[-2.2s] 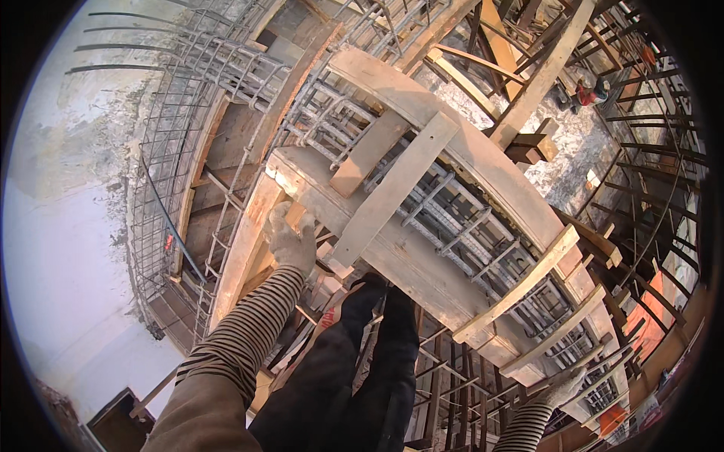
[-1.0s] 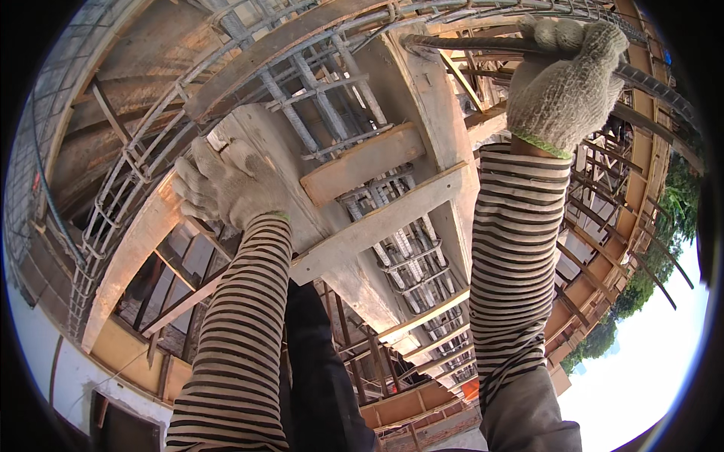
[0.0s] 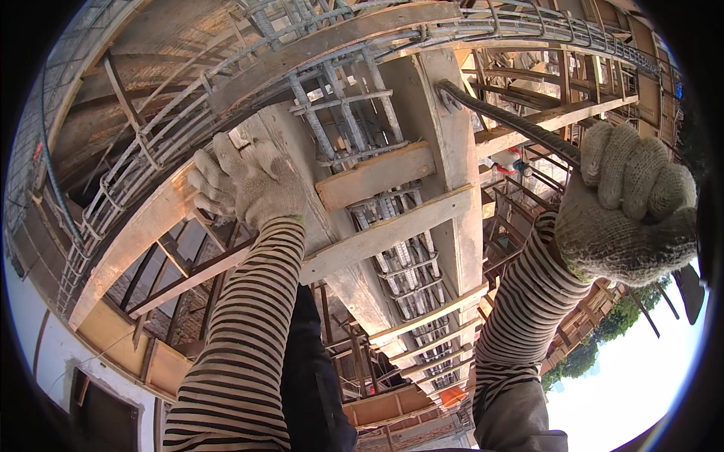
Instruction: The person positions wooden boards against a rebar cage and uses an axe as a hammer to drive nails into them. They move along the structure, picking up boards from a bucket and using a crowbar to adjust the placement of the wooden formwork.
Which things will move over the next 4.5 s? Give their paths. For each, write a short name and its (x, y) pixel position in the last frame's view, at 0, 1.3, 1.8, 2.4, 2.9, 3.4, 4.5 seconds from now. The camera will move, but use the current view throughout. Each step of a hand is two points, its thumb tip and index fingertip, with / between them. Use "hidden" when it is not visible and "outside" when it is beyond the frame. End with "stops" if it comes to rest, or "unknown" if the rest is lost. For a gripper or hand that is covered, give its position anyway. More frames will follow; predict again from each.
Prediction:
steel rebar crowbar: (577, 158) (506, 18) outside (539, 297) (493, 375) (451, 324) (432, 352)
left hand: (273, 155)/(215, 130) (268, 150)/(215, 133) (286, 151)/(230, 128) (403, 226)/(406, 187) (381, 308)/(386, 298) (352, 275)/(357, 265) (388, 343)/(397, 341)

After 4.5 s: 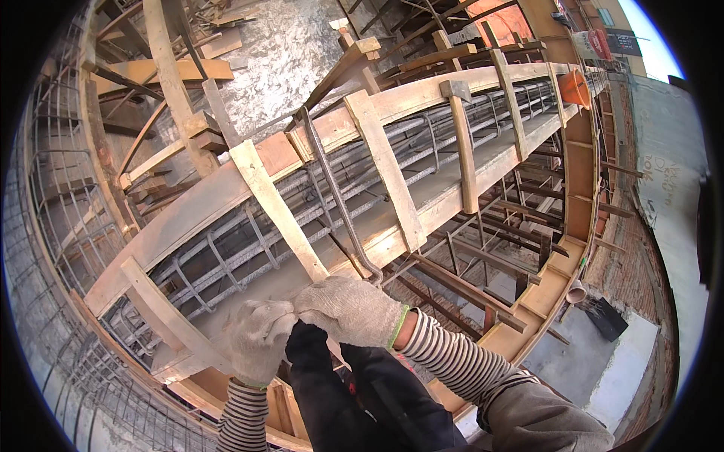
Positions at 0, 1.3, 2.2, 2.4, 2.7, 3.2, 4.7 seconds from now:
axe with wooden handle: (465, 145) (317, 159) (126, 262) (117, 258) (113, 255) (119, 237) (216, 220)
left hand: (290, 325)/(287, 316) (116, 282)/(119, 285) (119, 278)/(122, 279) (119, 278)/(122, 279) (120, 276)/(123, 278) (118, 281)/(118, 281) (174, 251)/(164, 232)
right hand: (305, 316)/(304, 308) (318, 250)/(328, 221) (154, 269)/(124, 248) (152, 271)/(121, 252) (146, 266)/(116, 247) (149, 263)/(127, 230) (244, 258)/(237, 222)

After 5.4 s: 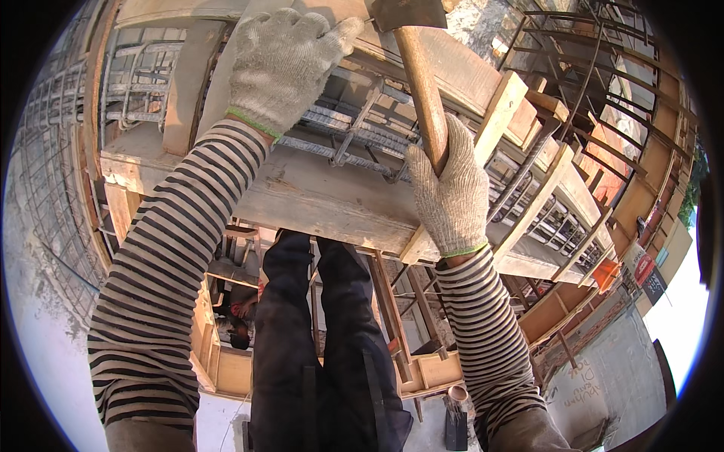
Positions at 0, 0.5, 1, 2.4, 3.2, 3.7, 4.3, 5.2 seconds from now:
axe with wooden handle: (422, 88) (434, 76) (414, 85) (408, 103) (380, 109) (364, 153) (360, 149) (367, 151)
thin wooden board: (224, 85) (224, 85) (224, 85) (224, 85) (212, 98) (188, 82) (181, 71) (148, 68)
left hand: (321, 52)/(337, 28) (326, 53)/(348, 23) (324, 51)/(353, 25) (339, 209)/(333, 192) (249, 169)/(242, 161) (230, 140)/(224, 123) (215, 139)/(210, 117) (178, 121)/(176, 105)
right hand: (415, 148)/(448, 116) (415, 146)/(452, 113) (417, 148)/(451, 115) (368, 196)/(387, 169) (340, 198)/(362, 179) (344, 220)/(363, 208) (342, 214)/(365, 201) (341, 213)/(365, 194)

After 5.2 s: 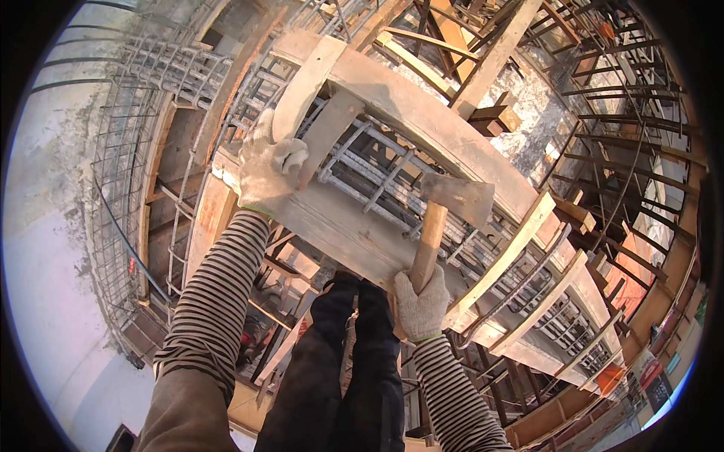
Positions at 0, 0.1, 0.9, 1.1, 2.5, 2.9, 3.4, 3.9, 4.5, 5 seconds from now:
axe with wooden handle: (433, 234) (435, 235) (436, 235) (437, 235) (386, 66) (414, 85) (391, 64) (405, 79) (387, 27) (387, 53)
thin wooden board: (294, 104) (296, 104) (307, 94) (323, 76) (282, 135) (314, 104) (320, 97) (326, 93) stops
left hand: (299, 158)/(301, 143) (299, 157)/(302, 144) (296, 75)/(293, 65) (313, 48)/(304, 44) (340, 66)/(332, 50) (328, 106)/(302, 95) (329, 106)/(303, 95) (330, 106)/(304, 99) (330, 102)/(306, 98) (335, 107)/(308, 102)
right hand: (402, 275)/(422, 266) (403, 275)/(422, 267) (403, 277)/(423, 269) (401, 277)/(422, 269) (386, 117)/(414, 98) (408, 141)/(433, 131) (384, 127)/(418, 104) (382, 129)/(412, 106) (383, 59)/(405, 70) (392, 87)/(425, 92)

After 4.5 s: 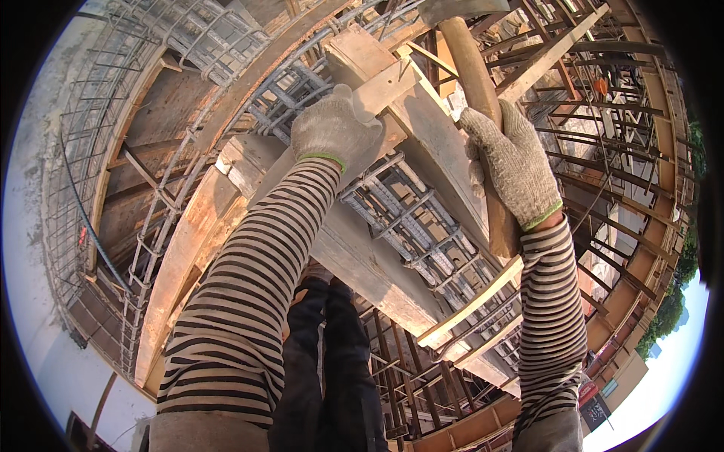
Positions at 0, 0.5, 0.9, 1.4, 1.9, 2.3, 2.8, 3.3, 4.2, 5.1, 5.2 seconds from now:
axe with wooden handle: (477, 88) (466, 107) (442, 109) (453, 91) (564, 114) (562, 128) (439, 129) (479, 95) (472, 134) (433, 132) (424, 122)
thin wooden board: (362, 105) (354, 98) (357, 98) (360, 98) (352, 101) (354, 100) (366, 98) (352, 98) (359, 98) (379, 101) (390, 105)
right hand: (467, 121)/(471, 131) (472, 156)/(483, 159) (452, 168)/(474, 152) (447, 161)/(469, 145) (469, 162)/(489, 154) (462, 163)/(487, 151) (442, 171)/(461, 165) (457, 160)/(473, 161) (440, 177)/(462, 171) (418, 179)/(436, 166) (412, 181)/(428, 170)

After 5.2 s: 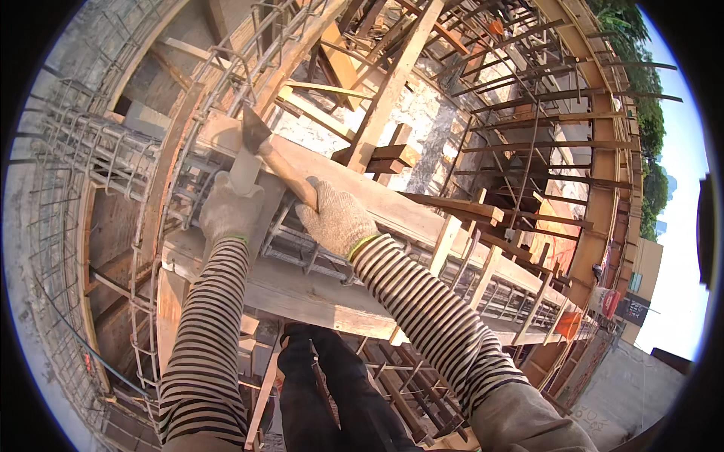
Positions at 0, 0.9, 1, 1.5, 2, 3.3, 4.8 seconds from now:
axe with wooden handle: (285, 169) (498, 302) (497, 303) (497, 303) (497, 303) hidden hidden
thin wooden board: (242, 179) (365, 259) (365, 259) hidden hidden hidden hidden
left hand: (256, 188)/(229, 182) (385, 244)/(390, 210) (435, 262)/(453, 231) (458, 234)/(476, 208) (485, 234)/(496, 207) (538, 293)/(543, 276) (534, 295)/(538, 278)
right hand: (307, 216)/(322, 199) (483, 310)/(485, 309) (490, 315)/(493, 316) (490, 312)/(491, 318) (491, 312)/(485, 316) (567, 330)/(567, 330) (568, 327)/(567, 326)

